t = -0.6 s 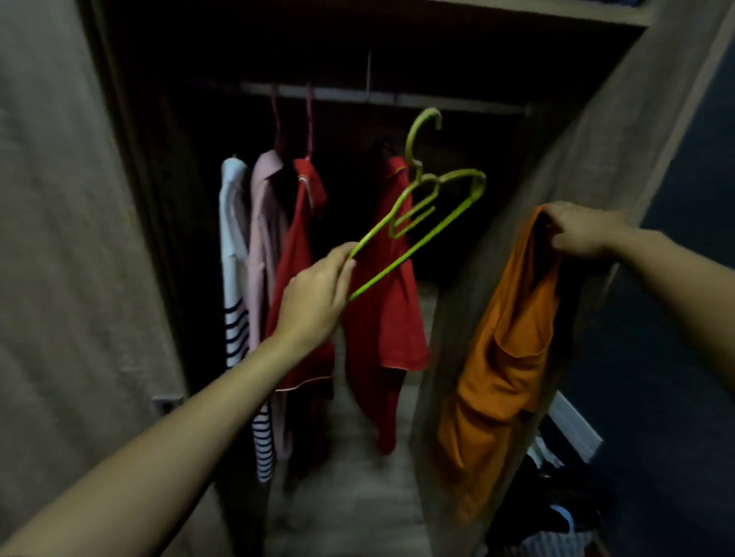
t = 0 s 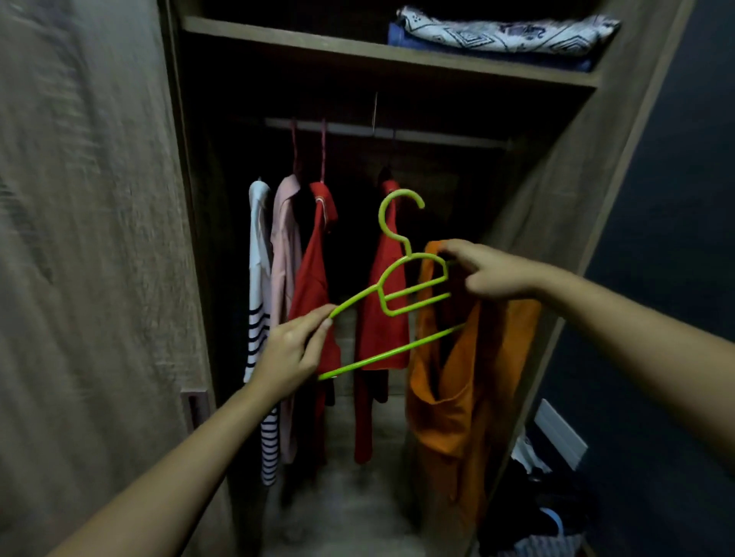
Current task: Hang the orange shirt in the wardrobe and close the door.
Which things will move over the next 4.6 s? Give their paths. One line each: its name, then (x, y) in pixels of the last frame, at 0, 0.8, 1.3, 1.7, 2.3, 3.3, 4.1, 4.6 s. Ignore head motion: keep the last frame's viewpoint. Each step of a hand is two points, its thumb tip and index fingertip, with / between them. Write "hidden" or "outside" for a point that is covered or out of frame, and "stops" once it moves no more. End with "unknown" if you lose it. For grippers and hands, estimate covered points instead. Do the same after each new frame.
orange T-shirt: (473, 379) (435, 439) (380, 458) (361, 451) (351, 440) (435, 369) (447, 293) (444, 307)
lime green plastic hanger: (409, 285) (445, 299) (410, 330) (373, 314) (370, 292) (472, 226) (453, 170) (456, 168)
red collared shirt with white trim: (314, 287) (314, 287) (314, 287) (314, 287) (314, 287) (314, 287) (314, 287) (325, 303)
plain red shirt: (382, 316) (382, 316) (382, 316) (382, 316) (382, 316) (382, 316) (407, 280) (401, 285)
left hand: (324, 322)/(329, 308) (321, 406)/(323, 403) (327, 360)/(314, 359) (299, 325)/(302, 327) (252, 306)/(268, 310) (415, 217)/(403, 206) (407, 222)/(398, 184) (346, 192)/(323, 167)
right hand: (463, 284)/(433, 260) (463, 288)/(474, 276) (423, 317)/(440, 329) (448, 315)/(444, 331) (453, 298)/(438, 305) (445, 240)/(464, 225) (450, 193)/(444, 191) (402, 210)/(385, 184)

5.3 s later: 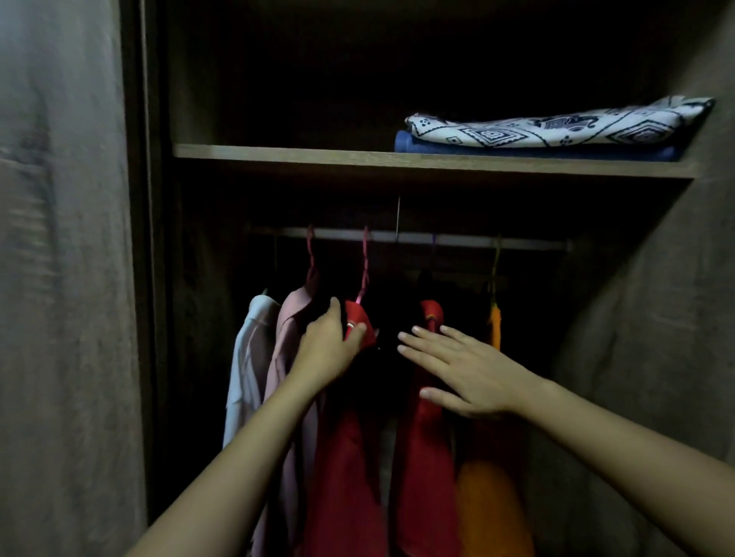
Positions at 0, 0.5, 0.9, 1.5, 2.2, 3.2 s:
wooden sliding wardrobe door: (67, 299) (67, 299) outside outside outside outside
red collared shirt with white trim: (345, 471) (354, 458) (354, 458) (354, 458) hidden hidden
left hand: (356, 323)/(332, 293) (195, 441)/(200, 392) (83, 542)/(104, 480) (116, 555)/(146, 487) outside/(366, 536) outside
right hand: (415, 388)/(400, 345) outside outside outside outside outside

